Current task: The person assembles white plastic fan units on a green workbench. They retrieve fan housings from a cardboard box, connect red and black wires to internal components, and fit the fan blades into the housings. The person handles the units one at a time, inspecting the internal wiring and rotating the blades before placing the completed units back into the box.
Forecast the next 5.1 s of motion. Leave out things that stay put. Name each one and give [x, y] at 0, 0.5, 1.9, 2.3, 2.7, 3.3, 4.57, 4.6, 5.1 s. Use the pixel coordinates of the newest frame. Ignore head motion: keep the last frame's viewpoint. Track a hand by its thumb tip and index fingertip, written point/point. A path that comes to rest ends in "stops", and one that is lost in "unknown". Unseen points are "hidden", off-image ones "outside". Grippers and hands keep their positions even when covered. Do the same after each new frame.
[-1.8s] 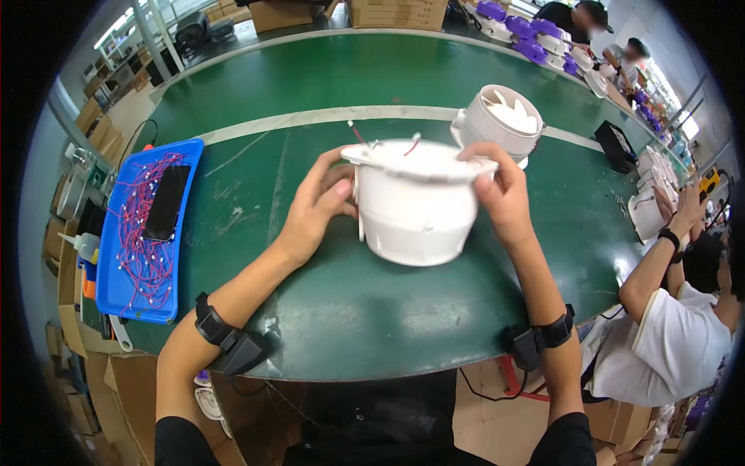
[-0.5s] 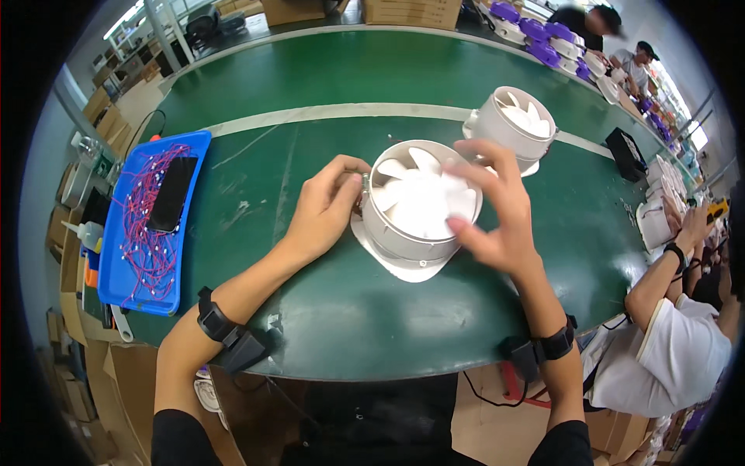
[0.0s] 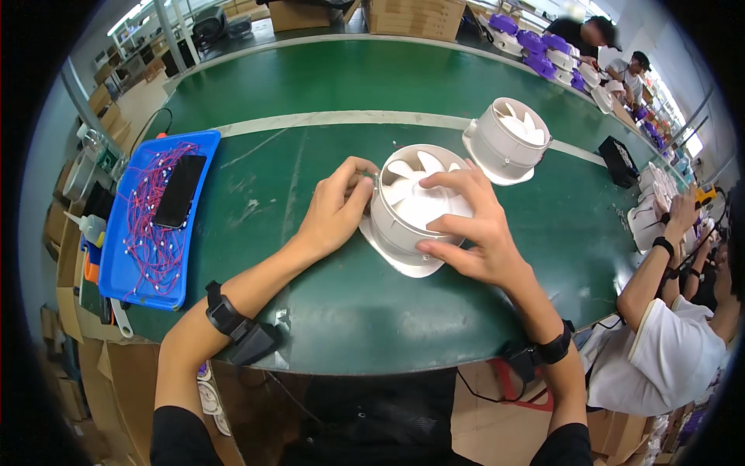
white fan housing with blades: [421, 207] [397, 227] [405, 236] [407, 235] [412, 247] [540, 242] stops
left hand: [368, 180]/[374, 177] [353, 166]/[371, 168] [365, 172]/[382, 176] [369, 170]/[385, 171] [390, 184]/[395, 178] [393, 215]/[397, 208] [223, 382]/[208, 374] [224, 381]/[206, 372] [214, 375]/[210, 371]
right hand: [424, 247]/[439, 233] [416, 257]/[413, 220] [443, 193]/[418, 191] [450, 218]/[421, 207] [417, 293]/[407, 217] [549, 282]/[572, 234] [458, 296]/[465, 281] [454, 296]/[462, 280] [493, 263]/[498, 250]

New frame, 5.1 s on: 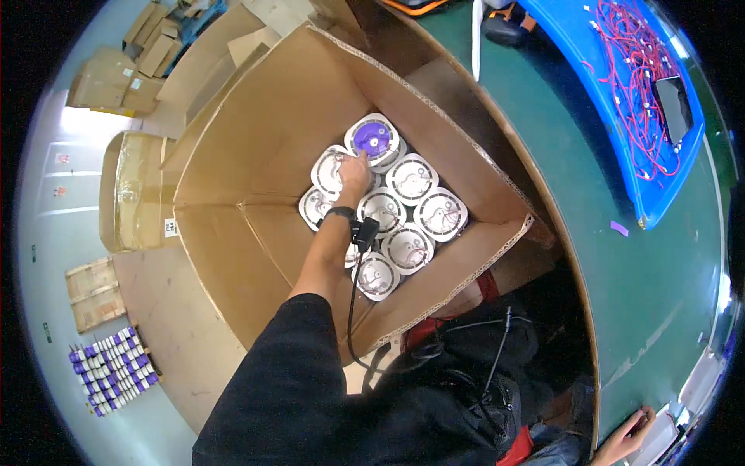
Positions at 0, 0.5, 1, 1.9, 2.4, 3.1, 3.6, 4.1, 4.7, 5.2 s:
white fan housing with purple insert: [375, 142] [373, 149] [348, 227] [727, 278] hidden hidden hidden hidden [701, 363] [708, 357]
white fan housing with white base and red wire: [332, 170] [340, 188] [245, 258] [721, 228] [729, 225] stops
left hand: [363, 162]/[361, 153] [345, 159]/[344, 148] [258, 204]/[278, 178] unknown
right hand: [640, 414]/[645, 410] [641, 406]/[646, 400] [642, 396]/[644, 392] [637, 407]/[636, 406] [631, 403]/[634, 403] [628, 405]/[630, 407] [626, 407]/[629, 406] [636, 403]/[663, 382] [672, 387]/[702, 360] unknown

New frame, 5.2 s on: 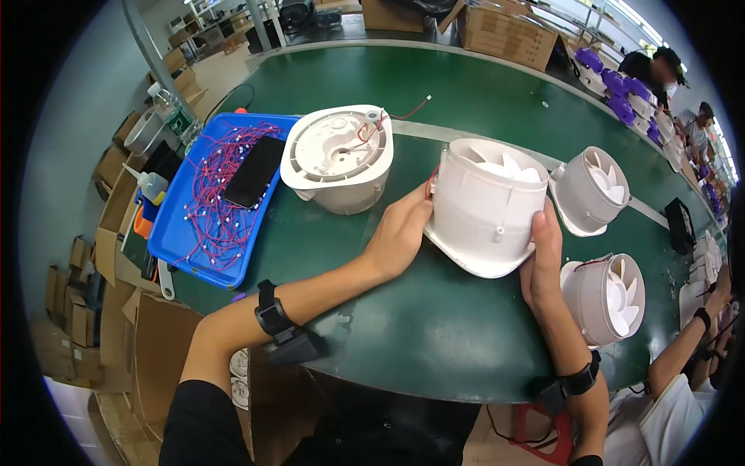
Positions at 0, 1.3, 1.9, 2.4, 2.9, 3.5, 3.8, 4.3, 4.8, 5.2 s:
white fan housing with purple insert: [487, 206] [473, 203] [424, 190] [419, 190] [423, 210] [420, 180] [449, 188] [489, 195] [476, 194] [476, 181]
left hand: [431, 199]/[446, 181] [414, 191]/[423, 166] [340, 178]/[360, 166] [338, 183]/[350, 164] [343, 215]/[368, 188] [347, 188]/[369, 174] [374, 199]/[373, 165] [434, 205]/[429, 164] [416, 180]/[440, 177] [411, 170]/[440, 169]
right hand: [539, 209]/[525, 181] [534, 206]/[510, 183] [514, 201]/[488, 177] [513, 201]/[489, 174] [512, 197]/[484, 176] [447, 263]/[517, 169] [472, 260]/[527, 169] [562, 214]/[501, 194] [550, 212]/[527, 178] [550, 220]/[534, 175]

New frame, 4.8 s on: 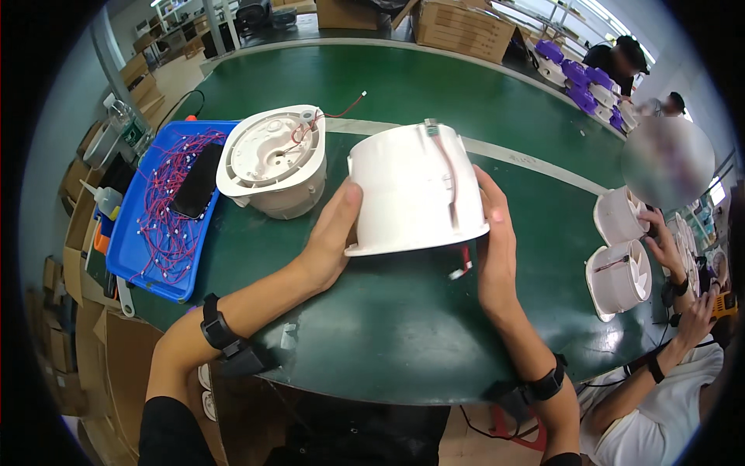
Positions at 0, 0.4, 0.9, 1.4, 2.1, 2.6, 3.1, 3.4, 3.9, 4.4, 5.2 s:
white fan housing with purple insert: [416, 191] [416, 177] [437, 175] [411, 207] [422, 202] [454, 168] [434, 165] [441, 161] [446, 166] [455, 203] [434, 195]
left hand: [352, 180]/[382, 176] [348, 171]/[382, 168] [373, 189]/[382, 162] [377, 209]/[359, 146] [358, 177]/[374, 163] [386, 216]/[383, 174] [382, 204]/[376, 153] [385, 210]/[386, 155] [382, 222]/[396, 204] [395, 256]/[427, 251] [386, 220]/[387, 206]
right hand: [498, 206]/[475, 172] [499, 215]/[481, 168] [516, 200]/[487, 168] [490, 223]/[471, 166] [437, 242]/[486, 162] [524, 181]/[475, 177] [506, 181]/[484, 164] [537, 184]/[490, 165] [527, 192]/[486, 167] [472, 215]/[511, 154] [456, 217]/[480, 167]

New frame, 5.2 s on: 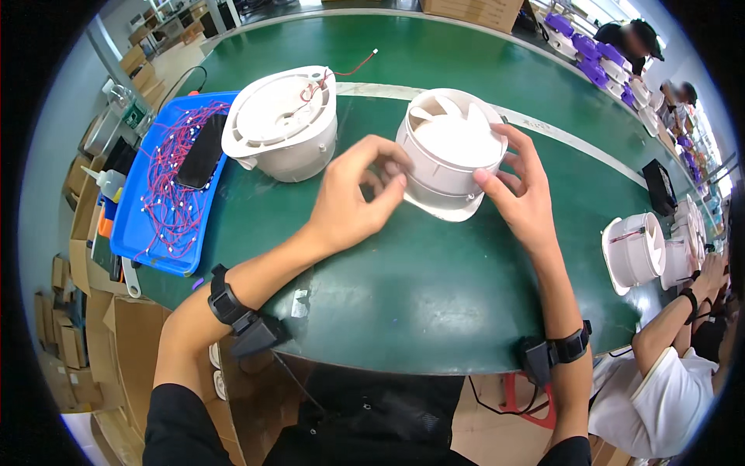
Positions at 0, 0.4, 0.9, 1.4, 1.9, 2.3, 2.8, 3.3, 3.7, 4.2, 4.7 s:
left hand: [400, 178]/[402, 164] [384, 168]/[383, 170] [396, 173]/[390, 178] [383, 156]/[364, 170] [381, 169]/[362, 175] [379, 170]/[371, 166] [390, 184]/[395, 153] [386, 178]/[376, 176] [385, 172]/[375, 172] [391, 173]/[366, 183] [381, 170]/[394, 129]
right hand: [475, 175]/[497, 126] [472, 178]/[488, 157] [477, 175]/[493, 154] [481, 174]/[497, 156] [481, 175]/[496, 155] [481, 173]/[496, 154] [484, 176]/[499, 156] [481, 181]/[494, 160] [480, 181]/[494, 160] [489, 175]/[503, 157] unknown

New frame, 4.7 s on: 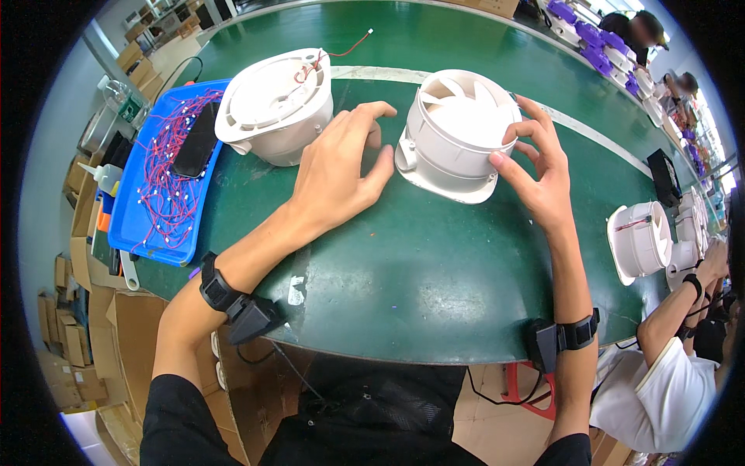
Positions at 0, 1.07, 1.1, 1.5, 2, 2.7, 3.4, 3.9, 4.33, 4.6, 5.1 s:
white fan housing with purple insert: hidden [457, 137] [456, 137] [465, 128] [487, 150] [468, 97] [489, 113] [465, 123] [465, 110] [470, 108] [454, 111]
left hand: [379, 153]/[392, 110] [377, 212]/[372, 131] [376, 210]/[374, 133] [420, 106]/[422, 84] [435, 136]/[436, 74] [412, 96]/[425, 93] [457, 146]/[395, 92] [433, 121]/[411, 97] [408, 98]/[432, 100] [414, 99]/[447, 107] [410, 101]/[441, 99]

